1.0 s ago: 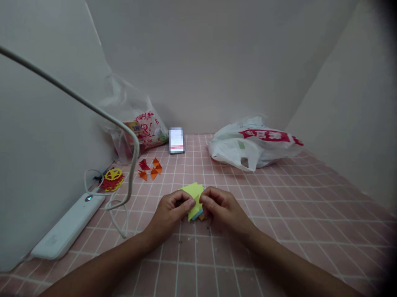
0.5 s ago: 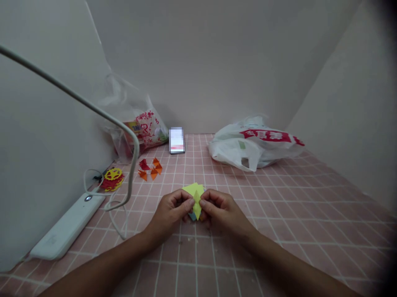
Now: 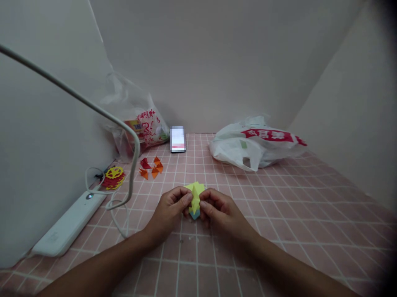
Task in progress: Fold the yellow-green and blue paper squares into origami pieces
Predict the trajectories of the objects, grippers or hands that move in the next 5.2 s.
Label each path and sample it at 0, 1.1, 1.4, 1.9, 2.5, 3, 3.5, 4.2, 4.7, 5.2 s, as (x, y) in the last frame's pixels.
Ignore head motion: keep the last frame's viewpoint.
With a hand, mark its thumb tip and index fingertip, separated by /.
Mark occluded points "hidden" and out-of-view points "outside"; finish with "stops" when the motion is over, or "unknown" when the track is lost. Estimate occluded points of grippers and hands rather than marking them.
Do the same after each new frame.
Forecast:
left hand: (194, 194)/(194, 201) (200, 203)/(194, 197) (200, 204)/(194, 200) (200, 208)/(195, 203) (201, 213)/(198, 199) (200, 207)/(196, 199) (201, 205)/(199, 206) (195, 203)/(196, 195) (197, 204)/(200, 191) (197, 204)/(201, 189)
right hand: (199, 202)/(199, 205) (204, 207)/(202, 207) (205, 206)/(202, 207) (208, 203)/(205, 205) (207, 202)/(205, 207) (204, 200)/(202, 206) (202, 203)/(204, 210) (198, 204)/(202, 205) (200, 201)/(204, 204) (202, 198)/(206, 203)

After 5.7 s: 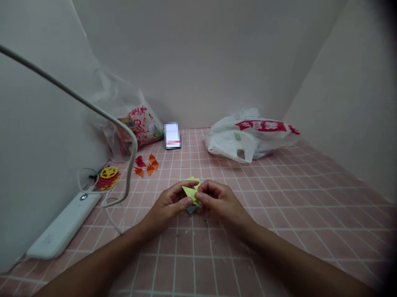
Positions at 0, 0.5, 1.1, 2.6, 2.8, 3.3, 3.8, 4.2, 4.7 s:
left hand: (193, 199)/(197, 186) (194, 196)/(193, 197) (191, 193)/(191, 196) (196, 195)/(191, 201) (198, 199)/(192, 204) (197, 200)/(193, 207) (194, 197)/(190, 206) (194, 196)/(187, 206) (194, 198)/(191, 202)

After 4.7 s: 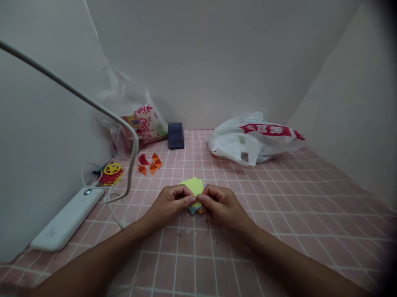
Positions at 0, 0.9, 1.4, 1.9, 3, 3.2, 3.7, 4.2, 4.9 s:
left hand: (198, 198)/(193, 203) (196, 196)/(187, 205) (194, 193)/(187, 203) (194, 190)/(189, 200) (195, 190)/(191, 197) (191, 189)/(190, 194) (192, 190)/(188, 191) (193, 194)/(188, 192) (194, 195)/(189, 192)
right hand: (197, 195)/(204, 206) (199, 192)/(205, 207) (202, 186)/(209, 201) (200, 188)/(203, 199) (193, 202)/(195, 193) (194, 199)/(195, 194) (198, 195)/(200, 201) stops

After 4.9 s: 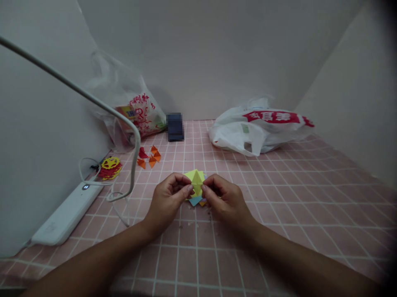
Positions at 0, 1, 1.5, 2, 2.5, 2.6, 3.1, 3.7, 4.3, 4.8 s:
yellow-green folded origami paper: (197, 184) (198, 183) (197, 183) (194, 191) (194, 191) (194, 191) (195, 191) (198, 192) (198, 200) (195, 205)
left hand: (195, 187)/(189, 184) (193, 187)/(192, 184) (194, 187)/(190, 183) (190, 187)/(190, 185) (190, 191)/(192, 187) (190, 192)/(193, 188) (194, 193)/(194, 194) (200, 195)/(197, 194) (200, 197)/(197, 197) (202, 204)/(194, 200)
right hand: (202, 187)/(202, 193) (203, 184)/(202, 190) (203, 188)/(199, 193) (204, 195)/(196, 197) (204, 199)/(191, 194) (203, 198)/(191, 194) (203, 197)/(196, 195) (201, 187)/(201, 191) (199, 189)/(203, 192) (198, 193)/(200, 194)

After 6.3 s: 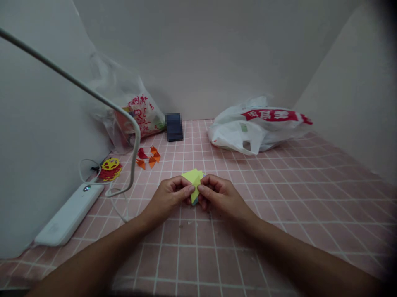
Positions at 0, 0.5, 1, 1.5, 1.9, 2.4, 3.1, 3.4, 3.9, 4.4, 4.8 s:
yellow-green folded origami paper: (195, 192) (196, 190) (195, 188) (195, 188) (196, 188) (197, 189) (198, 194) (198, 194) (197, 199) (197, 201) (198, 202)
left hand: (197, 188)/(192, 194) (201, 193)/(194, 202) (194, 183)/(189, 191) (193, 184)/(191, 189) (196, 186)/(194, 193) (197, 189)/(195, 194) (196, 191)/(193, 201) (198, 191)/(197, 196) (196, 191)/(194, 202) (196, 191)/(191, 204) (199, 194)/(196, 204)

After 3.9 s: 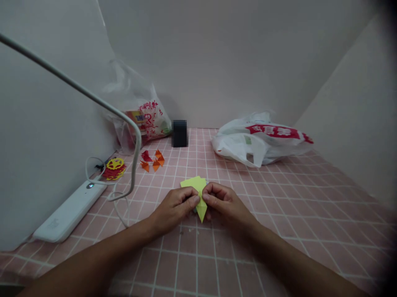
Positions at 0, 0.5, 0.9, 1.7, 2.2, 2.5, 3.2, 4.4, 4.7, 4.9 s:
left hand: (201, 198)/(197, 209) (200, 198)/(194, 211) (203, 201)/(199, 211) (204, 204)/(198, 214) (203, 204)/(195, 213) (202, 199)/(193, 212) (197, 189)/(194, 201) (200, 194)/(195, 200) (201, 193)/(196, 197) (201, 196)/(195, 200)
right hand: (201, 195)/(205, 200) (200, 197)/(205, 201) (199, 197)/(206, 202) (200, 198)/(204, 203) (198, 200)/(205, 204) (198, 198)/(205, 203) (197, 201)/(205, 207) (196, 198)/(203, 207) (199, 196)/(205, 203) (201, 193)/(205, 201)

